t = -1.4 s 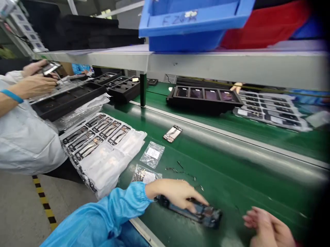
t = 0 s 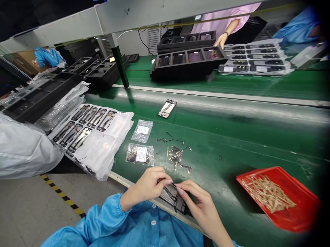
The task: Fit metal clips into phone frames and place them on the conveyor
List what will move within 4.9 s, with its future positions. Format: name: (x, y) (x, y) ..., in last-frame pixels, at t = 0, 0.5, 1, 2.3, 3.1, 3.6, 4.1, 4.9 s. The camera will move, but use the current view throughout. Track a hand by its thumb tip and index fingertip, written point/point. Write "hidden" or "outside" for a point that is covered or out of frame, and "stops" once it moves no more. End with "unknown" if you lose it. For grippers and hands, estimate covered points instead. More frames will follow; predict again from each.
black phone frame: (171, 197) (171, 197) (171, 197) (171, 197) (171, 197) (169, 192) (168, 191) (173, 194)
small black flex strip with metal clip: (174, 185) (175, 179) (181, 187) (182, 190) (182, 187) (178, 187) (177, 188) (182, 189)
left hand: (171, 181)/(174, 186) (172, 172)/(180, 174) (185, 187)/(186, 190) (179, 197)/(171, 201) (185, 194)/(189, 186) (168, 206)/(173, 176) (168, 205)/(172, 176) (172, 210)/(174, 187)
right hand: (180, 190)/(174, 190) (183, 185)/(181, 185) (213, 196)/(211, 189) (189, 198)/(181, 191) (191, 197)/(185, 190) (182, 188)/(181, 193) (181, 189)/(180, 193) (185, 194)/(185, 196)

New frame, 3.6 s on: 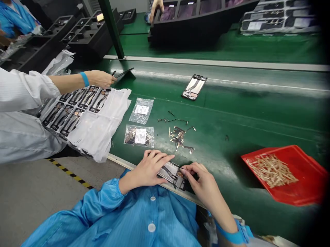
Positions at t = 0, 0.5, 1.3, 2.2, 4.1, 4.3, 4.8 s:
black phone frame: (170, 173) (170, 173) (176, 178) (178, 177) (196, 92) stops
black phone frame: (194, 87) (194, 87) (194, 87) (194, 87) (223, 82) (183, 105) (167, 178)
left hand: (168, 184)/(174, 157) (168, 183)/(173, 157) (172, 189)/(176, 168) (178, 181)/(177, 159) (154, 161)/(160, 160) (154, 154)/(153, 140) (166, 171)/(174, 169)
right hand: (183, 168)/(182, 172) (182, 169)/(181, 171) (187, 174)/(186, 174) (191, 174)/(188, 174) (212, 85)/(216, 86) (178, 115)/(183, 115) (194, 149)/(194, 151)

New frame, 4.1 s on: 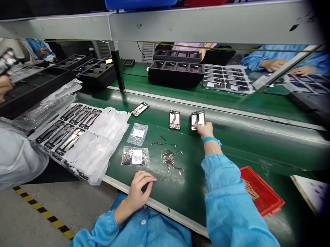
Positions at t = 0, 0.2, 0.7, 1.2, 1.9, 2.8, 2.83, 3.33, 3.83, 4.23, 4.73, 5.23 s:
black phone frame: (198, 120) (174, 134) (164, 198) (165, 203) (165, 203) (165, 203) (165, 203) (165, 203) (165, 203) (165, 203) (165, 203) (163, 200)
small black flex strip with metal clip: hidden hidden (179, 170) (170, 173) (162, 169) (167, 180) (167, 180) (172, 177) (186, 188) (182, 193) (179, 191) (177, 189)
left hand: (151, 182)/(156, 181) (152, 175)/(150, 161) (161, 193)/(168, 190) (169, 167)/(168, 176) (163, 167)/(156, 173) (167, 175)/(161, 180) (168, 175)/(161, 180) (171, 177)/(172, 173) (187, 191)/(177, 200) (177, 198)/(171, 199) (183, 196)/(181, 194) (181, 216)/(175, 184)
right hand: (192, 120)/(194, 121) (170, 140)/(173, 140) (184, 171)/(183, 173) (174, 174)/(172, 175) (181, 174)/(178, 168) (172, 184)/(168, 184) (172, 184)/(168, 184) (181, 182)/(176, 182) (198, 199)/(191, 191) (188, 197)/(184, 194) (240, 199)/(239, 188) (194, 191)/(193, 191)

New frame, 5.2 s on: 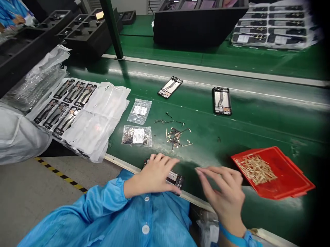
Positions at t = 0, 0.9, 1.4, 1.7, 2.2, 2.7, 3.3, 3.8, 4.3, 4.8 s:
black phone frame: (165, 177) (165, 170) (166, 170) (166, 171) (166, 171) (170, 174) (176, 178) (177, 179) (172, 178) (170, 172)
left hand: (183, 192)/(179, 163) (165, 179)/(163, 156) (165, 182)/(166, 159) (165, 182)/(166, 159) (166, 182)/(166, 159) (166, 182)/(170, 163) (169, 184)/(177, 160) (170, 188)/(178, 158) (173, 180)/(173, 160) (161, 165)/(157, 173)
right hand: (200, 170)/(200, 170) (181, 166)/(181, 169) (180, 168)/(179, 171) (180, 168)/(179, 170) (180, 169)/(180, 169) (181, 172)/(181, 165) (186, 173)/(186, 171) (190, 172)/(186, 172) (188, 175)/(184, 175) (182, 177)/(183, 178)

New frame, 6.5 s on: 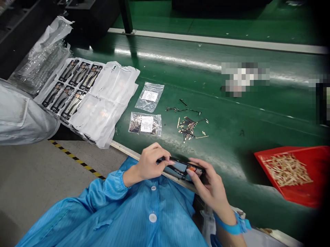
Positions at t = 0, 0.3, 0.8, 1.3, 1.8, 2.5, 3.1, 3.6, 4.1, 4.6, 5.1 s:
black phone frame: (180, 169) (179, 169) (225, 52) (278, 82) stops
black phone frame: (240, 80) (240, 80) (240, 80) (198, 129) (177, 155) (176, 170) stops
small black flex strip with metal clip: hidden hidden hidden hidden hidden (172, 138) (174, 144) (177, 145) (181, 147) (195, 164) (195, 166)
left hand: (172, 159)/(166, 162) (171, 158)/(166, 155) (161, 150)/(166, 150) (164, 151)/(168, 153) (166, 151)/(172, 142) (170, 137)/(172, 136) (174, 138)/(169, 142) (181, 144)/(180, 140) (183, 147)/(182, 153) (198, 172)/(196, 173) (202, 172)/(196, 158)
right hand: (189, 170)/(188, 160) (189, 166)/(186, 165) (211, 81)/(210, 84) unknown

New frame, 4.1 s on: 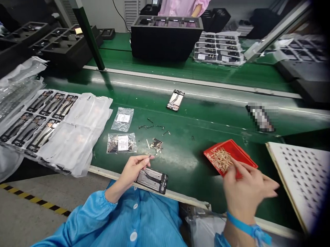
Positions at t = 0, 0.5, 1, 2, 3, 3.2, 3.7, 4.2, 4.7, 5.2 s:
black phone frame: (152, 180) (152, 180) (152, 180) (153, 171) (152, 178) (152, 178) (152, 178) (152, 178) (157, 180) (159, 184)
small black flex strip with metal clip: (151, 158) (163, 171) (164, 173) (177, 167) (161, 173) (161, 173) (160, 171) (160, 172) hidden hidden
left hand: (151, 159)/(153, 164) (165, 177)/(166, 179) (166, 176)/(165, 166) (146, 163)/(147, 154) (152, 189)/(151, 162) (152, 189)/(151, 161) (152, 189)/(151, 162) (151, 188)/(151, 163) (154, 191)/(153, 170) (156, 194)/(155, 174)
right hand: (228, 165)/(226, 159) (168, 174)/(164, 171) (203, 171)/(203, 167) (178, 172)/(179, 173) (163, 175)/(164, 178) (163, 175)/(164, 178) (163, 176)/(163, 176) (163, 176)/(163, 176) (164, 179)/(164, 175) (165, 178)/(165, 177)

